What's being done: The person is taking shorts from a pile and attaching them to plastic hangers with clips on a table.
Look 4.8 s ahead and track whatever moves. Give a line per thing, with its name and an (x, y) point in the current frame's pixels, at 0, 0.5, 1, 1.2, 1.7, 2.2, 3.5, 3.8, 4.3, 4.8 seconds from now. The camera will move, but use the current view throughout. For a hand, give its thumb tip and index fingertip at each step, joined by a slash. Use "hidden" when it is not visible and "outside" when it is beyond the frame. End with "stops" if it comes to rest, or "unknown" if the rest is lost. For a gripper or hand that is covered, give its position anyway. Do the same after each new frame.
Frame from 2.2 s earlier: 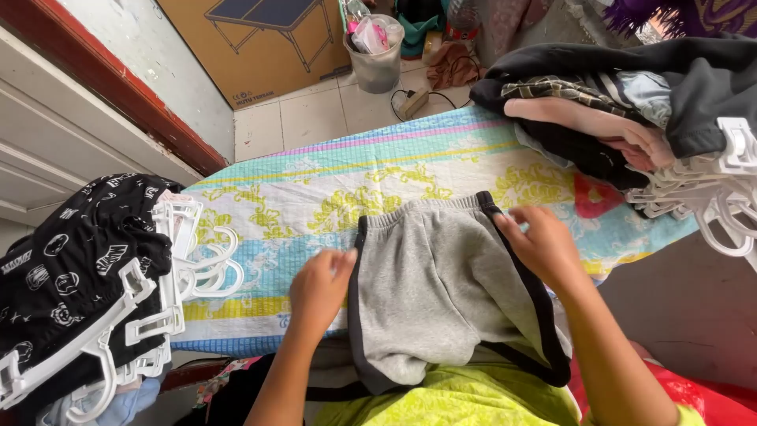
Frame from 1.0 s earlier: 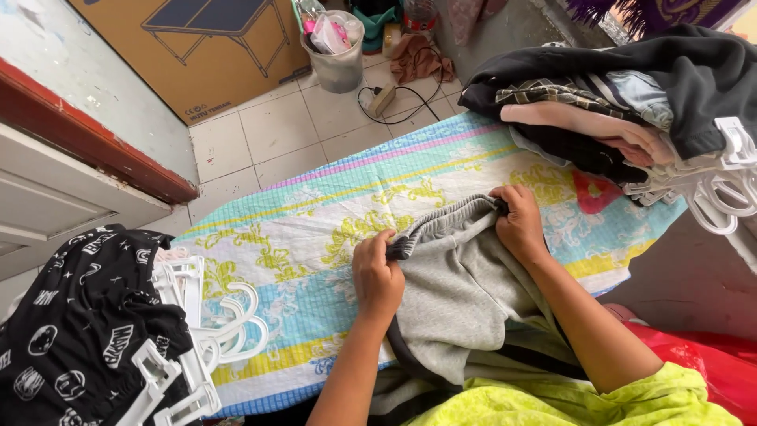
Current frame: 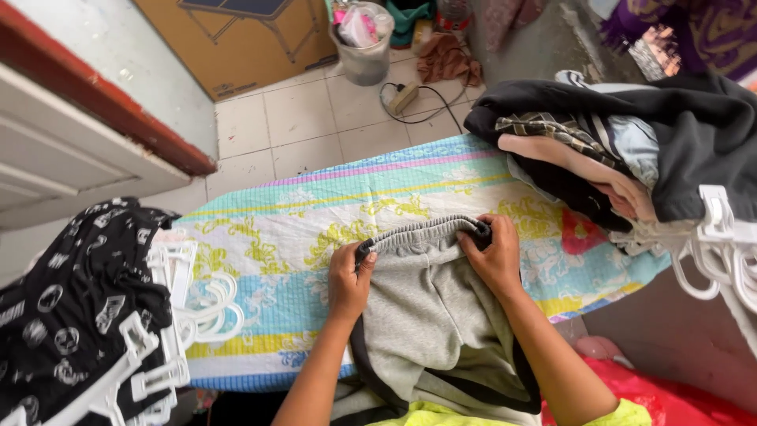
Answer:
grey shorts with black trim: (432, 310) (440, 315) (439, 323) (411, 341) (420, 320) (420, 321) (405, 323) (402, 333) (406, 335) (414, 310)
left hand: (373, 252)/(369, 247) (371, 251)/(367, 254) (367, 256)/(360, 252) (324, 290)/(307, 283) (362, 276)/(349, 272) (358, 282)/(348, 286) (326, 281)/(325, 278) (311, 296)/(314, 291) (355, 302)/(370, 280) (393, 252)/(384, 250)
right hand: (463, 234)/(478, 222) (473, 234)/(477, 242) (476, 239)/(478, 226) (474, 265)/(471, 243) (473, 259)/(470, 245) (478, 258)/(476, 249) (453, 255)/(452, 245) (473, 270)/(465, 269) (469, 285)/(459, 288) (460, 349)/(488, 323)

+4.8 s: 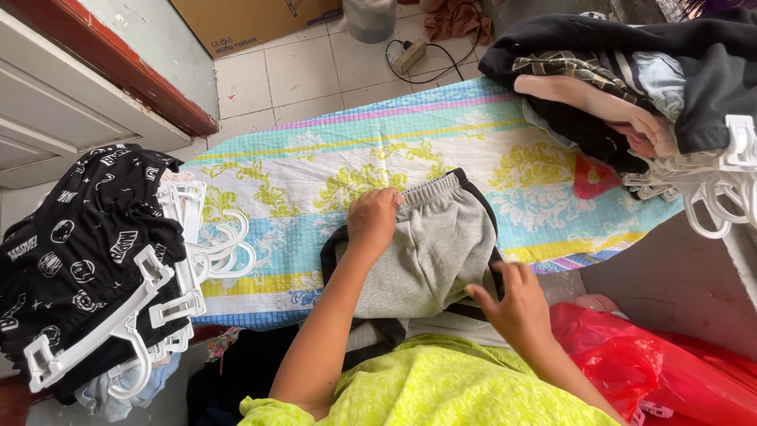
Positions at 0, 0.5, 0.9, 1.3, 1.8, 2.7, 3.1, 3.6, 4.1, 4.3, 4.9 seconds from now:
grey shorts with black trim: (423, 254) (443, 265) (436, 262) (427, 259) (423, 250) (420, 249) (421, 252) (434, 270) (438, 274) (439, 268) (435, 264)
left hand: (404, 198)/(394, 197) (392, 191)/(390, 202) (395, 193)/(395, 199) (397, 196)/(396, 199) (386, 215)/(370, 201) (390, 273)/(364, 234) (347, 258)/(335, 263) (351, 277)/(344, 287) (378, 252)/(352, 232) (369, 243)/(358, 238) (417, 248)/(422, 238)
right hand: (469, 291)/(497, 266) (563, 300)/(561, 296) (514, 277)/(535, 251) (456, 198)/(464, 188) (467, 177)/(469, 168) (439, 223)/(450, 207) (472, 188)/(477, 183) (507, 220)/(512, 219) (490, 232)/(502, 204) (510, 221)/(510, 217) (508, 225)/(507, 220)

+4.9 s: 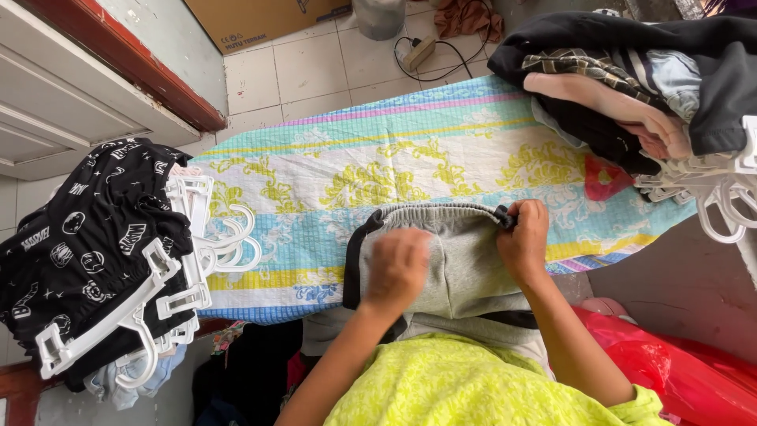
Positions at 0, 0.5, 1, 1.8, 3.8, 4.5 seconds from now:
left hand: (421, 246)/(427, 236) (453, 270)/(453, 256) (452, 273)/(452, 261) (367, 241)/(373, 238) (424, 220)/(424, 208) (533, 285)/(537, 253)
right hand: (514, 224)/(514, 220) (461, 221)/(444, 196) (436, 210)/(435, 206) (387, 218)/(379, 207) (736, 419)/outside (615, 380)/(618, 379)

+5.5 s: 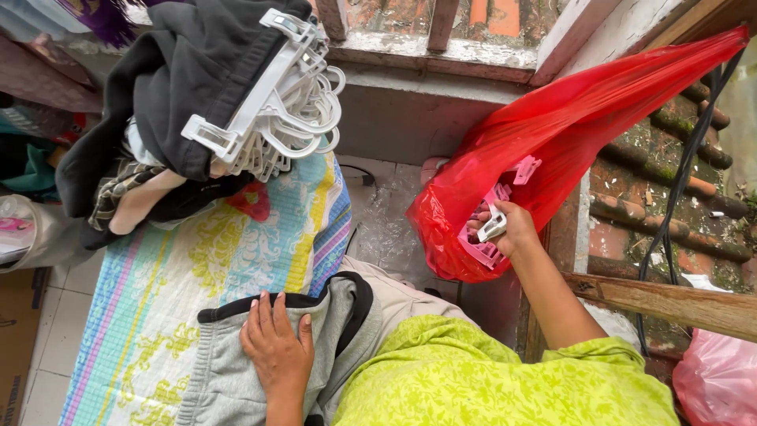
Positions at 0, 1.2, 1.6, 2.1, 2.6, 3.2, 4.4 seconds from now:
grey shorts with black trim: (263, 369) (263, 369) (263, 369) (263, 369) (273, 380) (287, 387) (279, 403)
white plastic clip hanger: (492, 224) outside (144, 400) (124, 412) (141, 417) (141, 417) (141, 423)
left hand: (306, 316)/(280, 295) outside outside outside outside outside outside
right hand: (497, 203)/(487, 207) (227, 396)/(207, 396) (233, 327)/(211, 307) (223, 320)/(219, 297) (248, 303)/(223, 300) (248, 328)/(251, 306) (226, 355)/(195, 355)

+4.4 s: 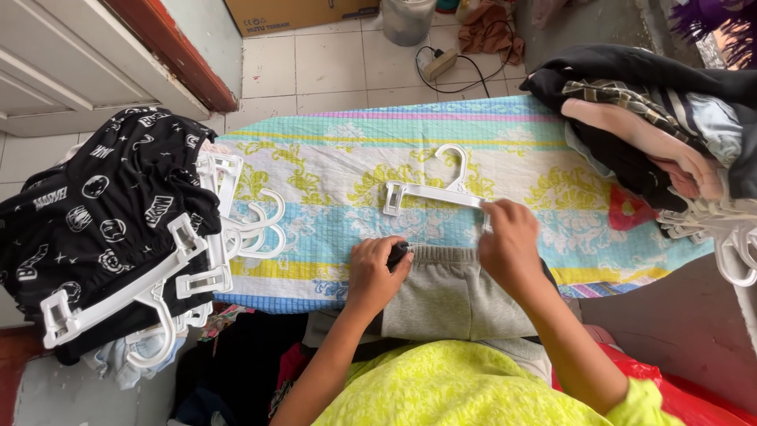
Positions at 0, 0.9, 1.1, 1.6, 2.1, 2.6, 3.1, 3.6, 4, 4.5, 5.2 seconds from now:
grey shorts with black trim: (455, 293) (454, 297) (452, 301) (455, 303) (452, 303) (451, 293) (460, 288) (462, 263) (459, 259) (454, 257) (470, 245)
white plastic clip hanger: (447, 194) (487, 214) (478, 224) (465, 226) (458, 231) (449, 216) (464, 214) (461, 211) (457, 211) (468, 215) (460, 210)
left hand: (411, 255)/(403, 243) (402, 259)/(400, 249) (402, 259)/(402, 249) (404, 261)/(403, 253) (402, 256)/(398, 248) (393, 248)/(386, 234) (470, 227)/(480, 205) (489, 214)/(491, 202) (497, 199)/(483, 206) (508, 196)/(492, 213) (491, 193)/(485, 213)
right hand: (483, 233)/(480, 208) (443, 221)/(428, 209) (438, 235)/(425, 230) (428, 238)/(415, 240) (416, 240)/(402, 240) (485, 235)/(488, 216) (496, 239)/(513, 227) (497, 238)/(509, 232) (495, 238)/(507, 229) (490, 239)/(508, 225) (490, 235)/(505, 227)

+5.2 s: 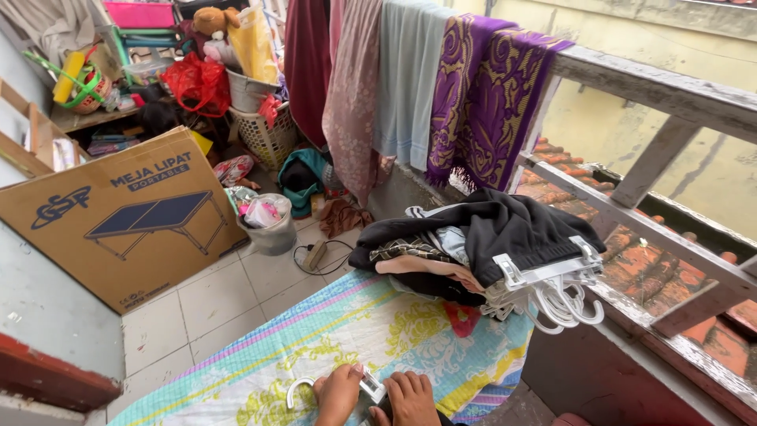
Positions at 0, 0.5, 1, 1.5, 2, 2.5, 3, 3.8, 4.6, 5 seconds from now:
grey shorts with black trim: (373, 418) (378, 412) outside outside outside outside outside outside outside outside
white plastic clip hanger: (331, 396) (331, 391) (323, 421) (319, 423) (319, 423) (318, 417) (317, 418) outside outside outside
left hand: (358, 361)/(365, 380) (356, 359)/(361, 376) (353, 362)/(355, 375) (345, 360)/(350, 375) (342, 360)/(349, 375) (341, 361)/(349, 375) (338, 360)/(346, 373) (350, 375)/(350, 388) outside outside
right hand: (373, 401)/(386, 384) (388, 389)/(391, 383) (391, 387)/(387, 383) (385, 378)/(381, 375) (378, 374)/(376, 372) (375, 374)/(374, 369) (369, 368)/(368, 361) (366, 373)/(363, 368) (359, 382)/(362, 382) (383, 405)/(369, 400)

